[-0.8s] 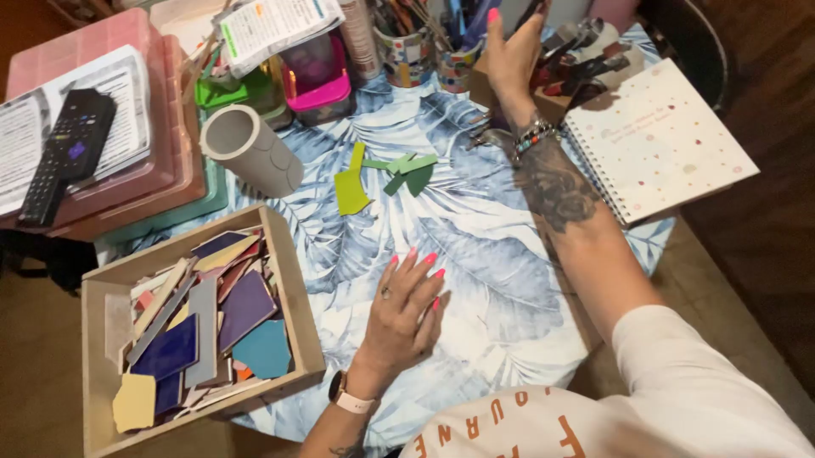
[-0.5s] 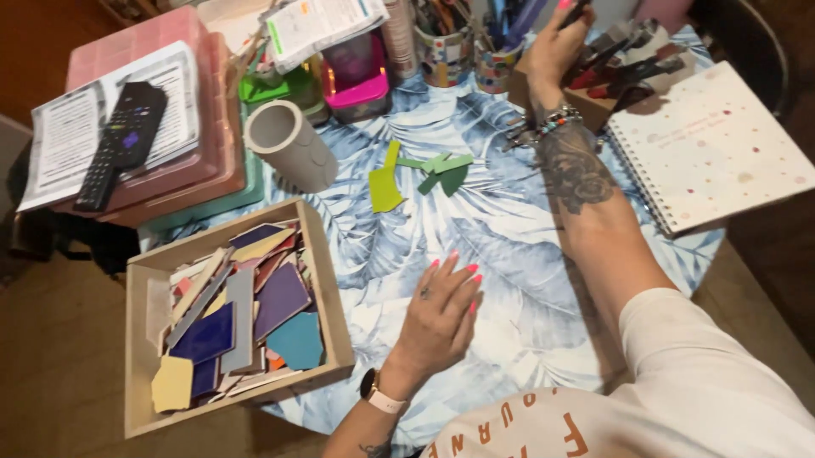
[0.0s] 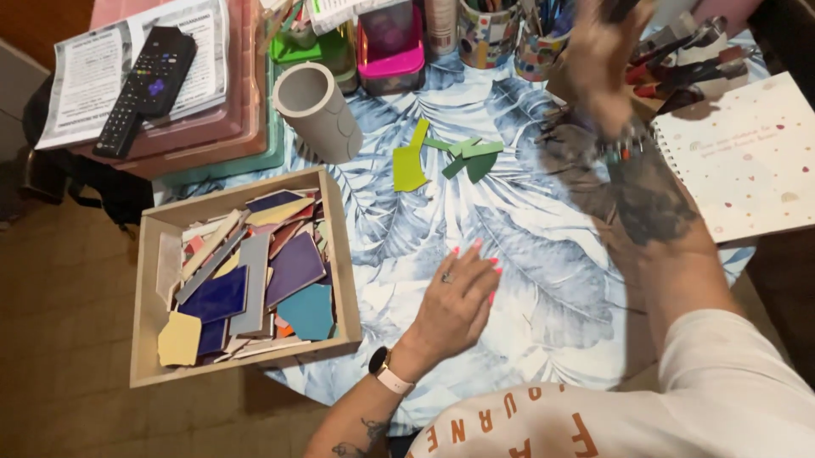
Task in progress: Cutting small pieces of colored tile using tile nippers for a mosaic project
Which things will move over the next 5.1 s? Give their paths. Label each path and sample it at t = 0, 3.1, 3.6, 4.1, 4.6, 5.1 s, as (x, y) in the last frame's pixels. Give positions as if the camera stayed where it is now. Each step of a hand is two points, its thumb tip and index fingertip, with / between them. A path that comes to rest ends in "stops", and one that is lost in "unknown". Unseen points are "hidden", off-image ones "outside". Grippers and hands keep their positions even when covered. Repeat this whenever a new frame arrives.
green-handled tile nippers: (618, 9) outside (660, 185) (620, 291) (636, 389) outside
beige cloth with red and blue stripes: hidden (704, 122) (525, 221) (514, 430) outside outside
left hand: (487, 296)/(498, 276) (632, 264)/(633, 201) (582, 222)/(561, 214) (613, 381)/(620, 387) outside outside
right hand: outside outside (586, 241)/(602, 185) (583, 365)/(568, 339) outside/(556, 448) outside

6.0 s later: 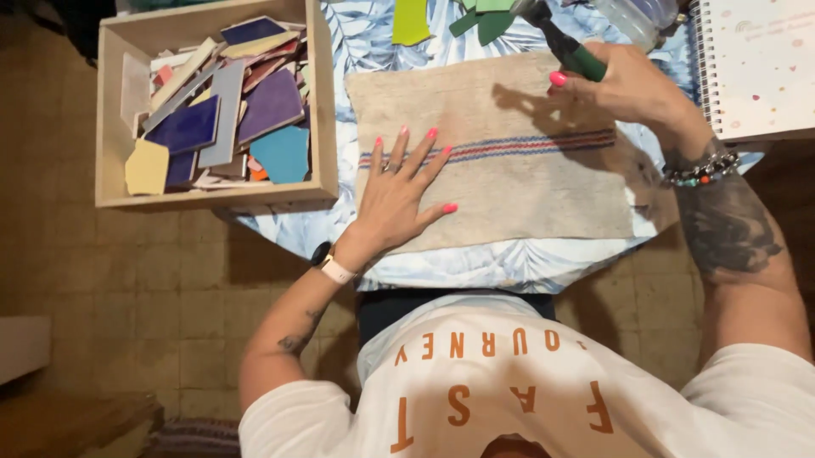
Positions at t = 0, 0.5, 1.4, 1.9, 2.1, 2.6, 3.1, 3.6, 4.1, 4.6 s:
green-handled tile nippers: (558, 38) outside outside outside outside outside (489, 16) (474, 56) (490, 35) (491, 38)
narrow lime-green tile strip: outside outside outside outside (426, 11) (396, 66) (447, 96) (463, 141) stops
left hand: (455, 206)/(450, 148) (448, 71)/(421, 27) outside outside (458, 43)/outside (372, 25)/(415, 55) (454, 98)/(456, 82) (379, 20)/outside outside outside
right hand: (548, 78)/(576, 92) (510, 15)/(517, 27) (521, 25)/(528, 30) (516, 34)/(523, 39) (506, 32)/(509, 36) (486, 33)/(498, 30) (468, 78)/(478, 68) (481, 103)/(494, 98) (491, 84)/(506, 96) (491, 81)/(502, 107)

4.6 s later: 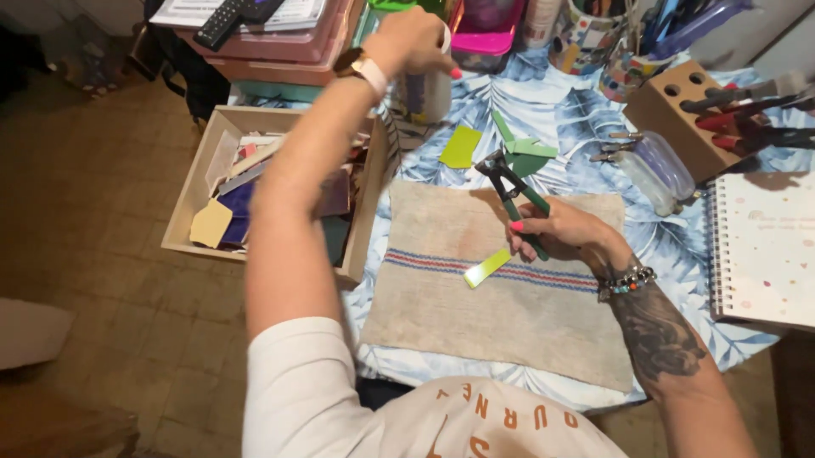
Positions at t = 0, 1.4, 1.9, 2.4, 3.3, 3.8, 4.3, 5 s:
green-handled tile nippers: (512, 191) (515, 174) (514, 174) (512, 171) (513, 168) (510, 174) (512, 179) (542, 165)
gray cylindrical vase with flower mosaic: (427, 76) hidden hidden hidden (417, 93) hidden hidden (397, 105)
right hand: (507, 225)/(514, 246) (510, 213)/(500, 217) (509, 213)/(497, 216) (510, 210)/(496, 213) (509, 210)/(496, 213) (509, 216)/(495, 218) (508, 219)/(495, 221) (520, 205)/(518, 203)

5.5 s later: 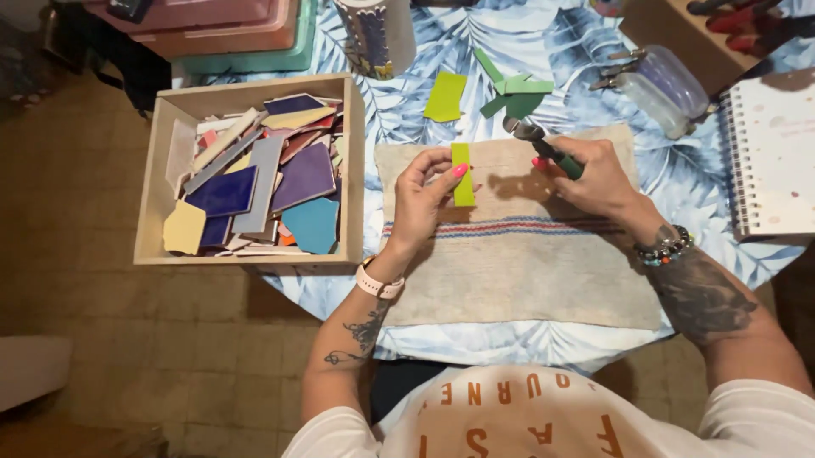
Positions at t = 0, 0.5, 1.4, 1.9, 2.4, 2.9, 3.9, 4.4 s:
green-handled tile nippers: (541, 145) (544, 149) (523, 170) (522, 175) stops
narrow lime-green tile strip: (462, 174) (441, 168) (443, 166) (463, 193) (469, 198) (472, 200) stops
left hand: (464, 165)/(460, 152) (438, 160)/(438, 153) (447, 165)/(445, 151) (467, 191)/(466, 186) stops
right hand: (542, 170)/(543, 164) (535, 182)/(549, 188) (522, 204)/(538, 202) (553, 184)/(557, 168) (550, 185)/(550, 169) stops

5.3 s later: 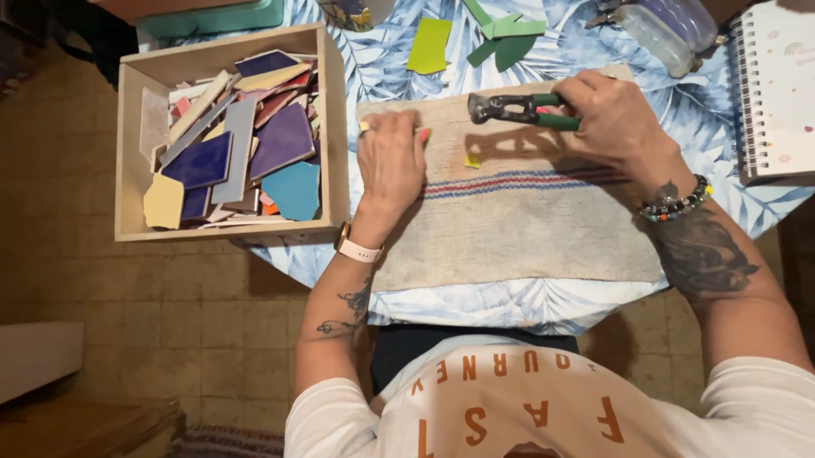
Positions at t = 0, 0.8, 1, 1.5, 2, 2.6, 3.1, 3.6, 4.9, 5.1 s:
green-handled tile nippers: (520, 109) (521, 103) (522, 101) (521, 102) (518, 103) (515, 107) (512, 111) (508, 126) (514, 138) (511, 148)
small lime-green tile chip: (471, 160) (469, 159) (468, 158) (467, 147) (455, 124) (452, 122) (452, 121) (454, 124) (461, 135) (459, 144)
left hand: (418, 134)/(416, 116) (481, 164)/(456, 150) (477, 163)/(459, 150) (469, 150)/(467, 136) (463, 139)/(458, 116) (457, 137)/(454, 111) (457, 135)/(454, 110) (451, 131)/(453, 117) (456, 133)/(455, 150) (458, 139)/(452, 159)
right hand: (546, 119)/(561, 103) (549, 105)/(565, 97) (547, 106)/(565, 99) (546, 106)/(565, 100) (551, 106)/(564, 100) (548, 114)/(559, 100) (545, 118)/(557, 103) (538, 133)/(540, 114) (542, 150)/(543, 134) (544, 161)/(539, 138)

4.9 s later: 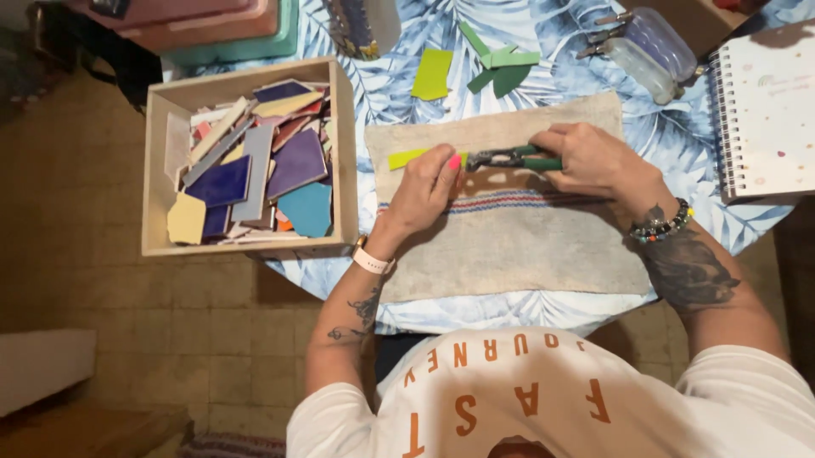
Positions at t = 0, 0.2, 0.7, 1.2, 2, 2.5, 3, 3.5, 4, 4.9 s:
right hand: (537, 171)/(539, 155) (540, 180)/(535, 159) (535, 173)/(537, 156) (528, 165)/(537, 157) (530, 170)/(538, 154) (528, 166)/(537, 156) (525, 163)/(534, 159) stops

